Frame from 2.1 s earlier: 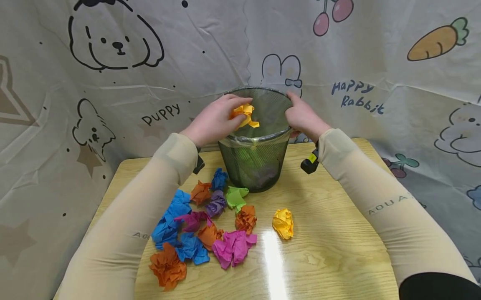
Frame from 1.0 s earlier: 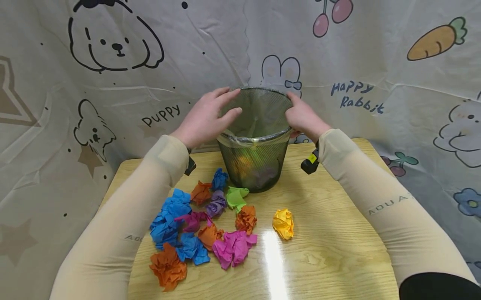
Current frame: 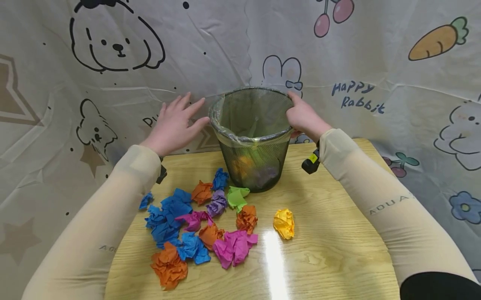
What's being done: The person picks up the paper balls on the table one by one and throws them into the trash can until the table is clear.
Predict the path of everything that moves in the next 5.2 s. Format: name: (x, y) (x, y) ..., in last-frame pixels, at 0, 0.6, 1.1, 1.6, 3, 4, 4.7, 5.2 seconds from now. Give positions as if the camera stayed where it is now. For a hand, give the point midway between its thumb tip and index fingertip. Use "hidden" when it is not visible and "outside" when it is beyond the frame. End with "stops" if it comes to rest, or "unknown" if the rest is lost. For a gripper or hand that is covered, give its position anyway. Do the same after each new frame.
blue crumpled paper ball: (146, 201) (146, 201) (146, 201) (146, 201) (144, 202) (139, 179) (154, 148) (173, 128)
left hand: (203, 110) (180, 129) (162, 142) (152, 169) (146, 199) (142, 175) (158, 145) (178, 124)

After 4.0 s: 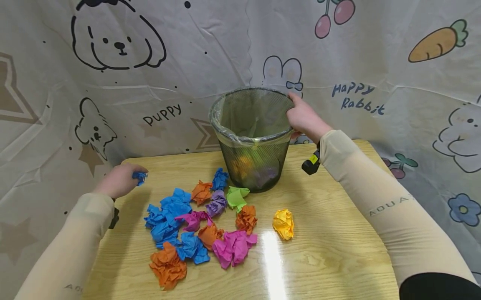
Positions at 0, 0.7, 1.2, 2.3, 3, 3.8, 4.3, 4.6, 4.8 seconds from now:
blue crumpled paper ball: (139, 178) (154, 146) (174, 126) (239, 113) (245, 118) (251, 173) stops
left hand: (142, 174) (158, 144) (179, 123) (241, 110) (247, 115) (236, 103) (209, 100) (195, 112) (196, 126)

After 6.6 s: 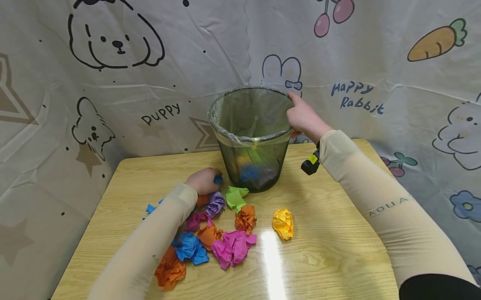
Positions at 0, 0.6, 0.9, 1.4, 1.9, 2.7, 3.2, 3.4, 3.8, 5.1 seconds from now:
blue crumpled paper ball: (218, 179) (218, 179) (216, 173) (201, 158) (191, 147) (190, 111) (205, 100) (213, 98) (232, 101) (239, 156)
left hand: (216, 180) (217, 179) (216, 173) (202, 159) (194, 147) (194, 113) (210, 102) (217, 100) (235, 105) (245, 110)

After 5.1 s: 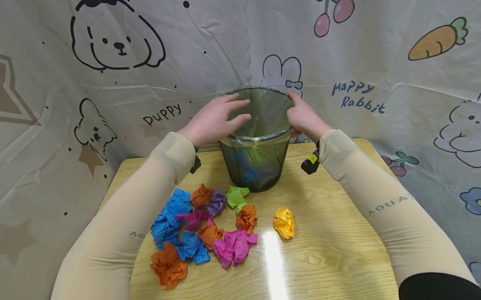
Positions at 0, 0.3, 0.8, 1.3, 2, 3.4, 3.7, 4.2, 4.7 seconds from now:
left hand: (245, 111) (241, 107) (221, 103) (199, 113) (202, 158) (206, 198) (205, 199) (202, 200) (199, 191)

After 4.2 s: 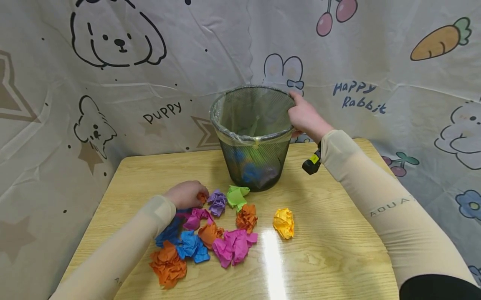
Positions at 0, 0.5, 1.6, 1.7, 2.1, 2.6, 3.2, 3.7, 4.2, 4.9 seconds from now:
orange crumpled paper ball: (201, 197) (197, 189) (185, 145) (185, 144) (185, 128) (197, 109) (223, 101) (240, 108) (243, 111) (258, 160)
left hand: (202, 199) (199, 190) (189, 149) (189, 147) (190, 131) (202, 114) (226, 107) (244, 114) (248, 115) (245, 107)

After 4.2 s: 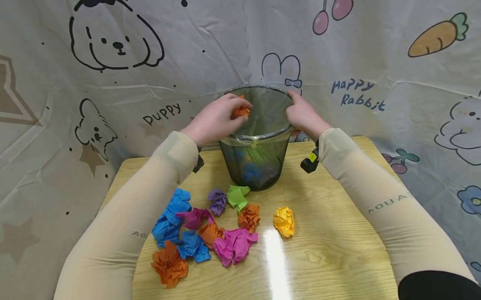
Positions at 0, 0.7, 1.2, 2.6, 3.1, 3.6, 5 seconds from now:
orange crumpled paper ball: (240, 111) (256, 159) stops

